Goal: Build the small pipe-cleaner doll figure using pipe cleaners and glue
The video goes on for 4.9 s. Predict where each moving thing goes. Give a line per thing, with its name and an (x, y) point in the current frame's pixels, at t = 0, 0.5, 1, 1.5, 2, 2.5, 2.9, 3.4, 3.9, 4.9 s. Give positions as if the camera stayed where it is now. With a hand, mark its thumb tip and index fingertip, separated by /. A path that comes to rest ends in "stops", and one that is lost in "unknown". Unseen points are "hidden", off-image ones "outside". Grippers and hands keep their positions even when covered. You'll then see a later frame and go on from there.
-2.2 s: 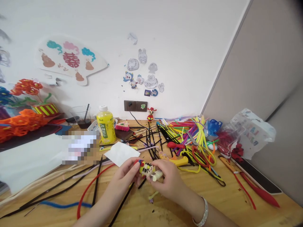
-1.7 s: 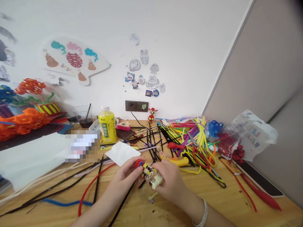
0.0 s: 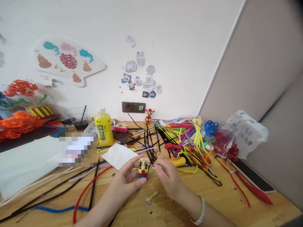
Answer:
pale cream lighter: (154, 166) (156, 168) (156, 168) (156, 167) (157, 169) (156, 167) (155, 173) stops
left hand: (145, 178)/(143, 157) (146, 179)/(144, 159) (147, 181)/(145, 160) (147, 181)/(146, 160) (147, 182)/(146, 161) (145, 172)/(142, 161) (142, 168)/(140, 165) (142, 166)/(141, 162) (141, 165)/(139, 162) (139, 165)/(139, 162)
right hand: (155, 166)/(160, 175) (155, 168)/(159, 176) (155, 167)/(158, 176) (155, 168)/(159, 176) (154, 169)/(159, 175) (156, 166)/(158, 176) (152, 175)/(157, 181) (153, 172)/(158, 178) (152, 175)/(157, 179) (152, 173)/(157, 178)

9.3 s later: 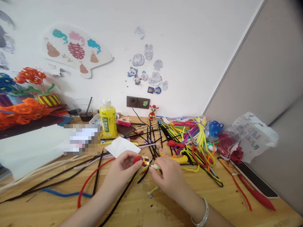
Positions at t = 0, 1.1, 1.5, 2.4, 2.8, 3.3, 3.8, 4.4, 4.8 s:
small colorful pipe-cleaner doll: (143, 161) (142, 162) (144, 164) (144, 164) (144, 164) (140, 160) (146, 163) (148, 162) (149, 164)
left hand: (143, 161)/(139, 159) (144, 160)/(139, 159) (143, 158)/(141, 157) (144, 160)/(142, 159) (146, 159)/(148, 154) (147, 167)/(141, 147) (151, 170)/(152, 153) stops
right hand: (152, 167)/(157, 172) (155, 163)/(161, 171) (150, 171)/(153, 169) (150, 169)/(151, 171) (150, 169)/(150, 170) (152, 167)/(150, 168) (152, 169)/(151, 175) (155, 169)/(158, 170) (157, 167)/(158, 169)

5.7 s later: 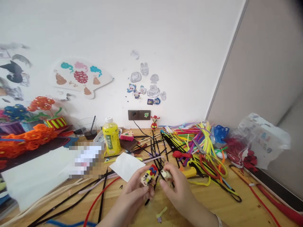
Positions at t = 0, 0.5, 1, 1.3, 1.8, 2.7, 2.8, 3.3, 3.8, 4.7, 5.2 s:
small colorful pipe-cleaner doll: (150, 176) (147, 176) (154, 185) (154, 185) (154, 190) (154, 187) stops
pale cream lighter: (166, 175) (167, 173) (164, 181) (163, 181) (166, 185) (164, 184) (165, 183) (166, 183) (165, 184) (164, 177) (163, 181)
left hand: (149, 187)/(152, 168) (150, 184)/(150, 169) (157, 190)/(157, 177) (159, 194)/(160, 180) (160, 195)/(160, 184) (160, 193)/(161, 200) (160, 192)/(161, 198) (160, 193)/(160, 197) (162, 194)/(161, 197) (157, 192)/(155, 178) (156, 189)/(153, 180)
right hand: (163, 180)/(162, 176) (168, 168)/(168, 181) (164, 176)/(171, 189) (162, 179)/(169, 192) (162, 183)/(167, 194) (162, 182)/(167, 192) (163, 180)/(167, 190) (164, 182)/(169, 188) (163, 184)/(168, 189) (159, 181)/(154, 176) (157, 185)/(151, 177)

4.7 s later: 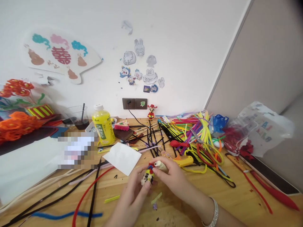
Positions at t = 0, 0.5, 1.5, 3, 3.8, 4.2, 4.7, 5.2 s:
small colorful pipe-cleaner doll: (148, 175) (148, 178) (149, 179) (148, 178) (118, 158) (119, 161) (113, 164) (112, 174)
pale cream lighter: (160, 166) (159, 170) (157, 175) (160, 166) (177, 140) (186, 140) (200, 138) (154, 175)
left hand: (152, 182)/(151, 167) (152, 179)/(148, 169) (153, 187)/(146, 174) (148, 174)/(146, 167) (117, 151)/(118, 149) (120, 151)/(120, 153) (114, 150)/(114, 150) (103, 180)/(107, 175)
right hand: (154, 170)/(150, 165) (153, 174)/(147, 167) (155, 175)/(144, 168) (149, 170)/(147, 167) (175, 142)/(172, 139) (187, 142)/(185, 139) (201, 140)/(199, 141) (157, 173)/(156, 175)

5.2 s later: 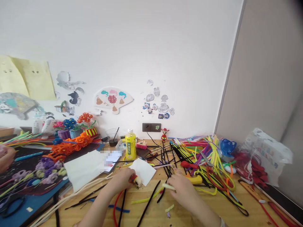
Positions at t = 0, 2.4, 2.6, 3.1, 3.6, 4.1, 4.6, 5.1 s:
small colorful pipe-cleaner doll: (137, 181) (134, 169) stops
pale cream lighter: (169, 187) (164, 196) (163, 195) (167, 193) stops
cream pipe cleaner: (88, 189) hidden (83, 190) (123, 185) (130, 190) stops
right hand: (171, 186)/(170, 188) (167, 188)/(167, 194) (167, 187)/(167, 193) (161, 185)/(162, 191) (163, 180)/(164, 183) (165, 182)/(165, 185) (166, 179)/(165, 180) (164, 182)/(165, 187)

